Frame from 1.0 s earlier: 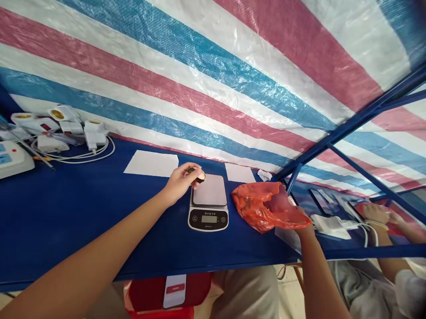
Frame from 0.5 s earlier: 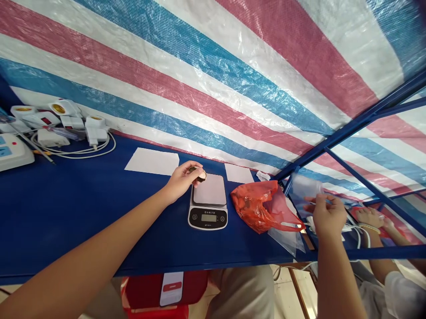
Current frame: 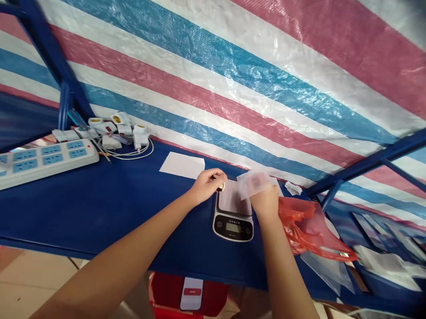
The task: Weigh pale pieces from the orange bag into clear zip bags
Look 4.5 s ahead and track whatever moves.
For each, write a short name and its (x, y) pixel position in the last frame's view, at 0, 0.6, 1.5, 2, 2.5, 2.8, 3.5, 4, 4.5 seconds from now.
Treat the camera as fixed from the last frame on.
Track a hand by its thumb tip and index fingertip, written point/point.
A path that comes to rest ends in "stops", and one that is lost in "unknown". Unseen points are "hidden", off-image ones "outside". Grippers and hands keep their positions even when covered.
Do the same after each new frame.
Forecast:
clear zip bag: (255, 183) (234, 181) (229, 189) (228, 194) (229, 192) (230, 191) (224, 181) (221, 175) (221, 176)
pale slices with dark edges: (222, 185) (218, 189) (223, 176) (238, 181) (236, 184) (237, 185) (239, 186) (239, 187) hidden
left hand: (228, 177)/(225, 182) (229, 177)/(225, 161) (222, 165)/(229, 169) (232, 186)/(240, 175) (229, 190)/(233, 178) (227, 186)/(231, 182) (223, 188)/(223, 182) (231, 188)/(223, 185) (232, 191)/(226, 188)
right hand: (251, 179)/(249, 183) (242, 184)/(238, 179) (236, 185)/(228, 183) (234, 180)/(227, 182) (233, 185)/(231, 184) (233, 188)/(231, 185) (230, 189)/(230, 185) (230, 185)/(231, 182) (231, 185)/(233, 179)

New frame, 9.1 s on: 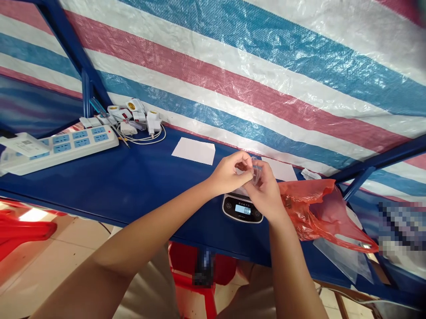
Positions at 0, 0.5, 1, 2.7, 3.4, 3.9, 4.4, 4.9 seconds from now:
clear zip bag: (253, 173) (239, 167) (239, 166) (238, 166) (239, 165) (239, 165) (251, 172) (256, 182)
left hand: (250, 175)/(249, 170) (239, 167)/(233, 165) (237, 167)/(232, 164) (235, 166)/(231, 162) (237, 167)/(232, 163) (236, 166)/(232, 163) (253, 171)/(251, 167) (224, 150)/(222, 149)
right hand: (240, 179)/(250, 160) (208, 287)/(210, 278) (209, 270)/(209, 258) (212, 254)/(213, 253) (214, 256)/(213, 252) (222, 288)/(220, 293) (249, 172)/(251, 163) (285, 212)/(287, 211)

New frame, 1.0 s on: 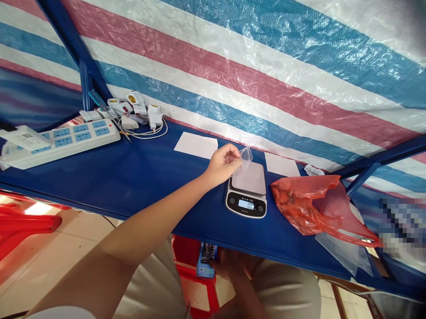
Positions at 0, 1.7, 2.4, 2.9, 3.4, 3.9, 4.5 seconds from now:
clear zip bag: (244, 161) (242, 161) (243, 161) (243, 161) (256, 168) (260, 177) (260, 177)
left hand: (241, 163)/(237, 159) (240, 161)/(236, 158) (241, 162)/(237, 158) (241, 162)/(237, 159) (259, 166)/(257, 163) (228, 145)/(226, 145) (226, 145)/(224, 143)
right hand: (212, 263)/(212, 252) (215, 247)/(215, 246) (217, 250)/(216, 245) (226, 280)/(223, 284) (254, 167)/(256, 158) (289, 208)/(291, 207) (308, 223)/(309, 222)

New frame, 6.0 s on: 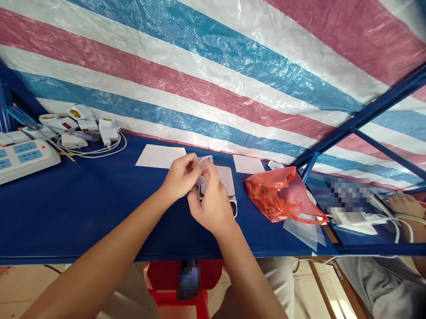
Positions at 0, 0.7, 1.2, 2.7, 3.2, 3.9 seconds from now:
clear zip bag: (204, 171) (200, 163) (201, 165) (206, 172) (211, 170) (213, 184)
left hand: (202, 164)/(192, 172) (198, 164)/(191, 171) (199, 165)/(192, 172) (199, 167)/(205, 173) (206, 159)/(212, 165) (186, 152)/(188, 158)
right hand: (192, 187)/(198, 159) (272, 198)/(269, 197) unknown

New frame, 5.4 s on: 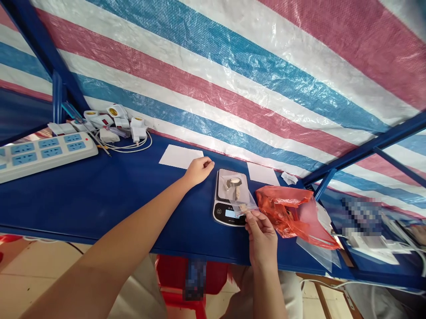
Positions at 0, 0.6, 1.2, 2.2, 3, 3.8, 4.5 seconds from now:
small pale chunk: (244, 208) (238, 187) stops
thin pale sliver: hidden hidden hidden hidden (265, 213) (234, 192) (234, 192)
right hand: (249, 214)/(251, 214) (260, 231)/(259, 232) (265, 236)/(264, 236) (292, 216)/(287, 211) (276, 219)/(278, 218) (268, 219)/(269, 222) (267, 217)/(266, 218)

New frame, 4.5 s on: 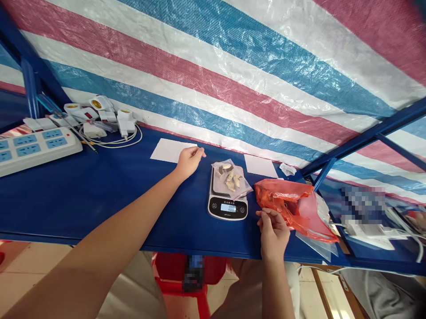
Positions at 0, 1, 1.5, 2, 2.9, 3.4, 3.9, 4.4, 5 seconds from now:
clear zip bag: (232, 179) (254, 172) (241, 176) (236, 185) stops
pale slices with dark edges: (225, 168) (245, 173) (233, 173) (228, 174) stops
right hand: (263, 210)/(263, 211) (269, 150)/(267, 162) (259, 162)/(256, 162) (269, 212)/(262, 213) (258, 215)/(260, 217) (255, 215)/(264, 211) unknown

